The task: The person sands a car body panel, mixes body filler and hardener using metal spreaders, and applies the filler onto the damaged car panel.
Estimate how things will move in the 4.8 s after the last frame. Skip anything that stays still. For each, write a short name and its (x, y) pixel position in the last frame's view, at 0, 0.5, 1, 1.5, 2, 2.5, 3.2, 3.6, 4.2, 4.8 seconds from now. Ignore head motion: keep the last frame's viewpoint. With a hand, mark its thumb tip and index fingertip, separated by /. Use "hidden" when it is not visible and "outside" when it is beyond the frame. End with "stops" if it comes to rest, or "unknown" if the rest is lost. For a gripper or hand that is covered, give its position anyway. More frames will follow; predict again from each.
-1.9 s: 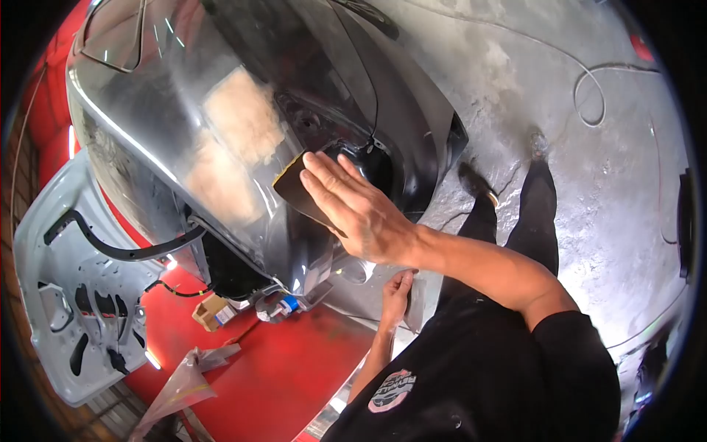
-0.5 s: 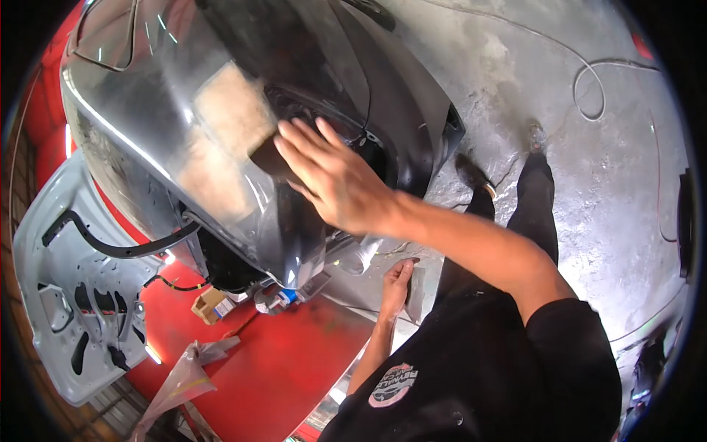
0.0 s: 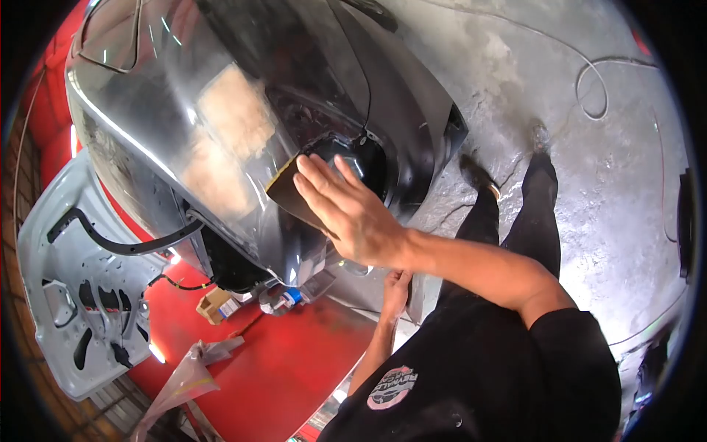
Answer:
metal spreader: (294, 191) (293, 208) (292, 193) (281, 174) (289, 195) (271, 152) (276, 154) (290, 147) (253, 96) (293, 209)
metal spreader: (414, 298) (414, 299) (403, 297) (402, 291) (404, 299) (408, 290) (418, 294) (417, 296) (417, 290) (410, 302)
left hand: (409, 261)/(419, 258) (407, 265)/(415, 262) (398, 262)/(406, 257) (398, 263)/(403, 256) (398, 261)/(406, 259) (402, 261)/(410, 260) (413, 261)/(420, 260) (412, 265)/(420, 264) (412, 264)/(420, 262) (404, 265)/(411, 261)
right hand: (318, 215)/(300, 176) (322, 225)/(300, 192) (309, 229)/(301, 181) (305, 218)/(296, 172) (309, 221)/(299, 178) (292, 186)/(284, 138) (295, 187)/(287, 142) (307, 175)/(297, 138) (272, 119)/(268, 95) (315, 240)/(302, 198)

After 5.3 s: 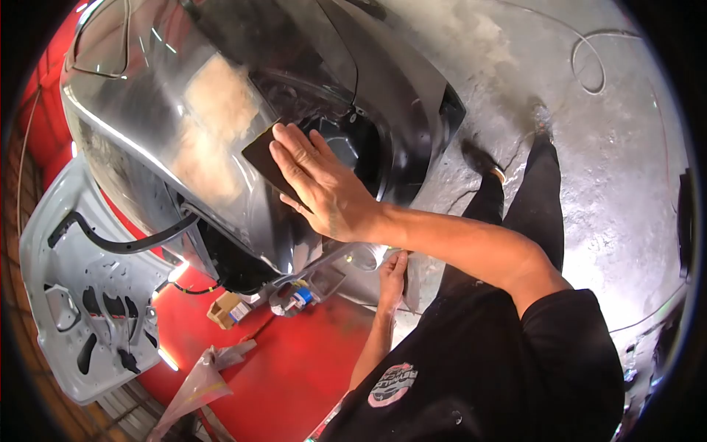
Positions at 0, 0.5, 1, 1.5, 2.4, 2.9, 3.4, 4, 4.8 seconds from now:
metal spreader: (266, 157) (278, 176) (251, 127) (267, 115) (278, 188) (630, 138) (557, 17) hidden hidden
metal spreader: (411, 283) (411, 287) (412, 277) (419, 280) (439, 279) (489, 237) (467, 122) (452, 44) outside
left hand: (404, 256)/(411, 251) (405, 251)/(414, 248) (405, 246)/(415, 245) (411, 248)/(422, 245) (421, 242)/(433, 238) (466, 208)/(483, 203) (438, 91)/(441, 88) outside outside
right hand: (295, 208)/(282, 153) (298, 210)/(286, 162) (274, 166)/(264, 113) (293, 152)/(281, 107) (327, 216)/(300, 185) (634, 144)/(629, 132) (570, 17)/(563, 1) unknown

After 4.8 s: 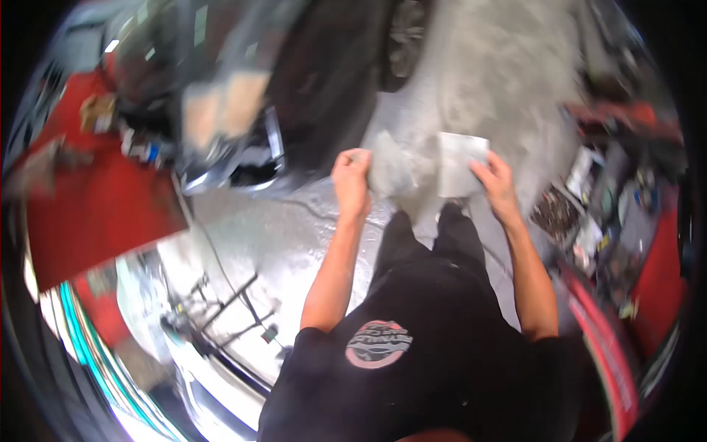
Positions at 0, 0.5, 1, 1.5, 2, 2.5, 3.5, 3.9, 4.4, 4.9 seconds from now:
metal spreader: (462, 165) (290, 233) (228, 276) (203, 268) (190, 291) (175, 274) (152, 213) (147, 205) (133, 207) (121, 189)
metal spreader: (391, 166) (296, 241) (223, 263) (199, 269) (203, 273) (182, 257) (156, 236) (147, 228) (135, 204) (133, 193)
left hand: (365, 152)/(363, 151) (284, 229)/(284, 223) (215, 271)/(224, 255) (199, 273)/(202, 264) (200, 270)/(201, 263) (182, 265)/(184, 260) (155, 233)/(156, 231) (144, 223)/(146, 222) (133, 205)/(139, 203) (136, 189)/(135, 185)
right hand: (473, 160)/(467, 159) (298, 237)/(282, 224) (233, 279)/(223, 273) (207, 272)/(203, 266) (195, 286)/(182, 293) (174, 265)/(167, 269) (152, 216)/(152, 209) (146, 206)/(146, 202) (132, 204)/(131, 201) (122, 191)/(121, 189)

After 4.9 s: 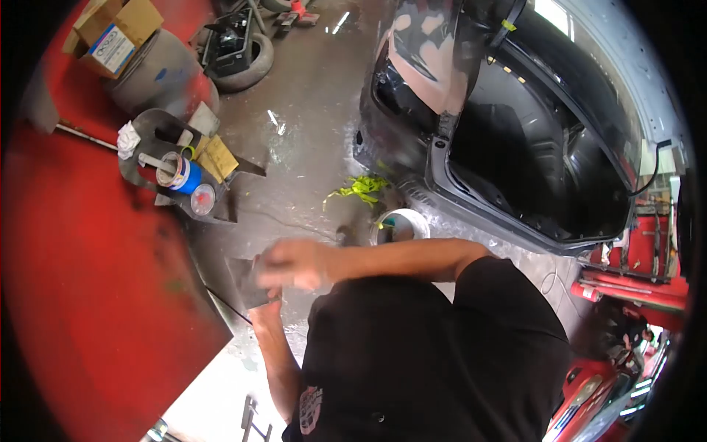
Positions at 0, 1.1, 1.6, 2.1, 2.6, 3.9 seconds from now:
metal spreader: (265, 271) (205, 172) (224, 123) (223, 120) (203, 128) (200, 211)
metal spreader: (249, 282) (192, 198) (191, 151) (209, 139) (190, 134) (184, 166)
left hand: (271, 271)/(262, 258) (177, 176)/(194, 175) (173, 143)/(185, 145) (205, 116)/(217, 119) (182, 114)/(199, 113) (186, 147)/(191, 144)
right hand: (281, 278)/(264, 270) (211, 184)/(204, 174) (213, 132)/(223, 115) (212, 125)/(222, 113) (194, 132)/(227, 116) (189, 209)/(204, 200)

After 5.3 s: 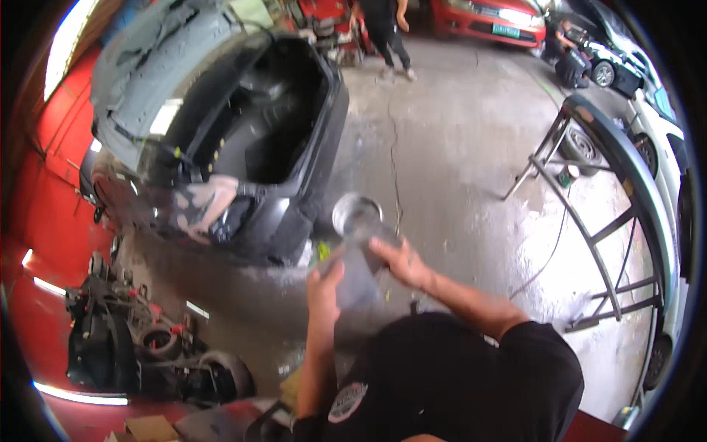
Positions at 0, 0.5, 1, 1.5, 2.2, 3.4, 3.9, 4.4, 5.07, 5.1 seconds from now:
metal spreader: (373, 234) (358, 251) (347, 275) (348, 248) (326, 273) (332, 260) (338, 235) (338, 258) (357, 220) (358, 230)
metal spreader: (351, 277) (326, 266) (309, 257) (337, 271) (306, 239) (320, 231) (325, 231) (329, 230) (347, 234) (344, 237)
left hand: (341, 263)/(342, 248) (312, 250)/(309, 238) (309, 245)/(302, 234) (317, 247)/(328, 242) (290, 247)/(302, 221) (305, 235)/(316, 217) (305, 244)/(324, 222) (317, 236)/(331, 221) (338, 238)/(346, 220) (338, 237)/(345, 219)
right hand: (372, 245)/(364, 232) (353, 257)/(350, 233) (337, 274)/(337, 274) (365, 254)/(357, 242) (328, 276)/(310, 260) (332, 264)/(319, 247) (344, 238)/(337, 219) (339, 258)/(331, 241) (357, 235)/(353, 217) (356, 236)/(352, 218)

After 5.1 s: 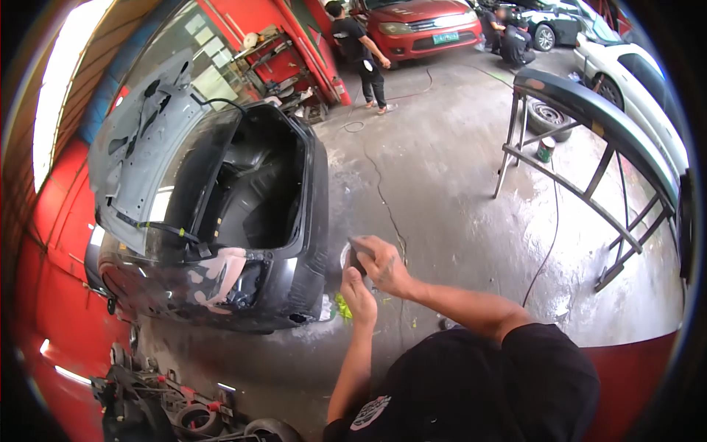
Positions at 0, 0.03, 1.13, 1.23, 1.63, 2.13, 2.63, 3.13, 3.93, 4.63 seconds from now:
metal spreader: (360, 248) (364, 256) (377, 241) (370, 271) (349, 317) (352, 275) (358, 273) (368, 256) (367, 249) (390, 270)
metal spreader: (356, 263) (354, 267) (346, 275) (344, 286) (342, 280) (355, 304) (351, 298) (379, 311) (367, 305) (350, 309)
left hand: (348, 268)/(351, 253) (348, 267)/(351, 252) (326, 271)/(331, 263) (326, 280)/(336, 271) (335, 280)/(348, 267) (346, 285)/(359, 284) (335, 280)/(335, 284) (374, 292)/(379, 298) (360, 296)/(375, 292) (341, 304)/(348, 298)
right hand: (364, 260)/(356, 246) (363, 262)/(355, 248) (388, 258)/(372, 237) (385, 285)/(360, 269) (366, 320)/(335, 311) (369, 286)/(338, 277) (380, 281)/(354, 274) (369, 254)/(365, 247) (372, 253)/(363, 249) (394, 266)/(385, 253)

